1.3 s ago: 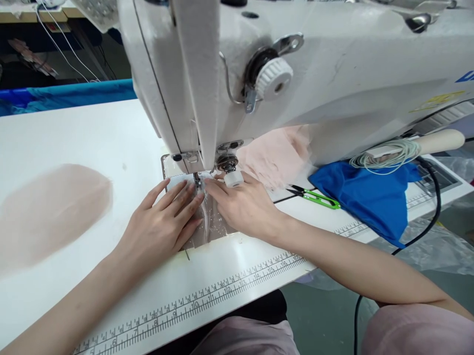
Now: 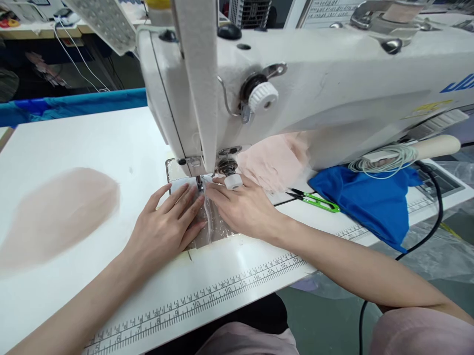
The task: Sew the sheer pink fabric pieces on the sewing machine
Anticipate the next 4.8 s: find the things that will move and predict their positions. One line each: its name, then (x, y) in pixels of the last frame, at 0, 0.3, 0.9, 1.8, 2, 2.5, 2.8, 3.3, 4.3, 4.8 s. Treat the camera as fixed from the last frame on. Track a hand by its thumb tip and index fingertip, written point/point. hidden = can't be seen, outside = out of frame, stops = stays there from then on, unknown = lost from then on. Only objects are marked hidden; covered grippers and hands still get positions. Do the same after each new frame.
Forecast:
sheer pink fabric piece: (209, 217) (203, 210) (203, 211) (204, 210) (205, 208) (200, 198) (205, 211) (207, 207) (203, 197) (198, 188)
left hand: (202, 222)/(205, 197) (197, 234)/(205, 216) (195, 225)/(202, 207) (194, 219)/(202, 203) (194, 218)/(203, 202) (191, 193)/(202, 195) (196, 215)/(206, 204) (195, 224)/(210, 208) (192, 224)/(209, 211) (191, 214)/(206, 199)
right hand: (220, 197)/(209, 195) (209, 228)/(213, 214) (216, 212)/(215, 218) (217, 208)/(216, 214) (218, 205)/(214, 210) (210, 189)/(216, 194) unknown

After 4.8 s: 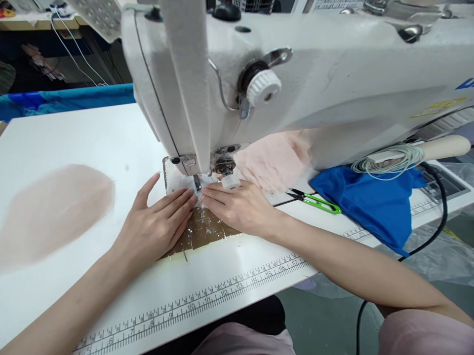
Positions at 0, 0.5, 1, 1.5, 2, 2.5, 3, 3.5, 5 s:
sheer pink fabric piece: (196, 187) (196, 184) (194, 183) (192, 177) (190, 172) (171, 197) (182, 227) (186, 224) (181, 249)
left hand: (188, 214)/(203, 198) (190, 218)/(202, 199) (190, 217)/(198, 194) (191, 208)/(194, 185) (188, 204)/(188, 180) (197, 257)/(224, 251) (170, 209)/(170, 195) (180, 215)/(169, 215) (191, 225)/(195, 221)
right hand: (212, 199)/(206, 199) (219, 203)/(204, 203) (218, 200)/(205, 201) (218, 195)/(203, 192) (219, 193)/(204, 190) (212, 196)/(206, 193) (196, 220)/(199, 212) (198, 222)/(198, 205) (199, 225)/(197, 220)

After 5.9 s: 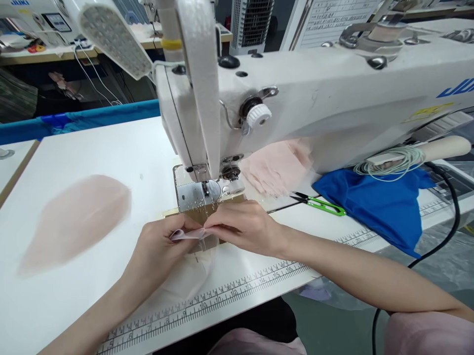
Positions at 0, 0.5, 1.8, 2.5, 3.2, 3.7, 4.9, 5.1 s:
sheer pink fabric piece: (193, 254) (199, 222) (208, 219) (204, 221) (204, 216) (203, 205) (205, 205) (203, 199)
left hand: (203, 229)/(201, 236) (202, 222)/(196, 199) (206, 217)/(219, 196) (205, 214)/(218, 198) (194, 232)/(199, 232) (204, 205)/(200, 217) (203, 219)/(215, 206) (201, 214)/(216, 199)
right hand: (207, 229)/(207, 233) (215, 208)/(214, 215) (227, 205)/(220, 206) (225, 204)/(219, 203) (224, 209)/(225, 218) (218, 194)/(213, 196) (225, 201)/(224, 211) (222, 197)/(221, 204)

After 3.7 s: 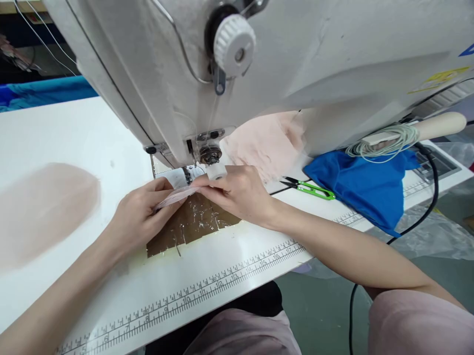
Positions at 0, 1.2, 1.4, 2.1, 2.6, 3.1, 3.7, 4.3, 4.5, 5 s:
sheer pink fabric piece: (181, 195) (185, 196) (182, 188) (179, 186) (178, 180) (177, 177) (176, 181) (180, 213) (191, 203) (195, 199)
left hand: (182, 196)/(180, 208) (183, 211)/(196, 196) (180, 205)/(197, 188) (178, 212)/(196, 197) (178, 206)/(193, 192) (179, 202)/(193, 189) (184, 214)/(177, 191) (155, 200)/(181, 185) (158, 199)/(187, 189) (172, 210)/(194, 191)
right hand: (198, 183)/(193, 184) (207, 190)/(207, 200) (204, 185)/(204, 193) (201, 192)/(197, 196) (201, 189)/(195, 194) (202, 184)/(196, 188) (208, 185)/(199, 192) (201, 209)/(192, 212) (205, 199)/(200, 198) (199, 189)/(196, 179)

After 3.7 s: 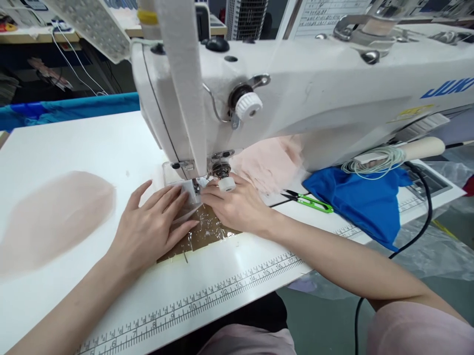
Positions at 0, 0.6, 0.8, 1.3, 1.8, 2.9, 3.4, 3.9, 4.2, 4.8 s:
sheer pink fabric piece: (188, 191) (191, 221) (201, 211) (203, 208) (203, 209) (201, 202) (200, 200) (198, 196) (197, 193) (192, 187)
left hand: (194, 221)/(188, 200) (168, 208)/(191, 194) (171, 207)/(196, 199) (183, 217)/(203, 200) (183, 218)/(203, 200) (188, 219)/(200, 202) (188, 218)/(199, 200) (186, 214)/(198, 197) (187, 216)/(197, 198) (186, 208)/(192, 186)
right hand: (217, 195)/(207, 201) (210, 217)/(201, 220) (213, 208)/(208, 207) (208, 199)/(205, 189) (210, 198)/(205, 189) (212, 204)/(211, 214) (213, 201)/(213, 212) (209, 201)/(208, 206) (205, 209)/(204, 209) (204, 204)/(202, 197)

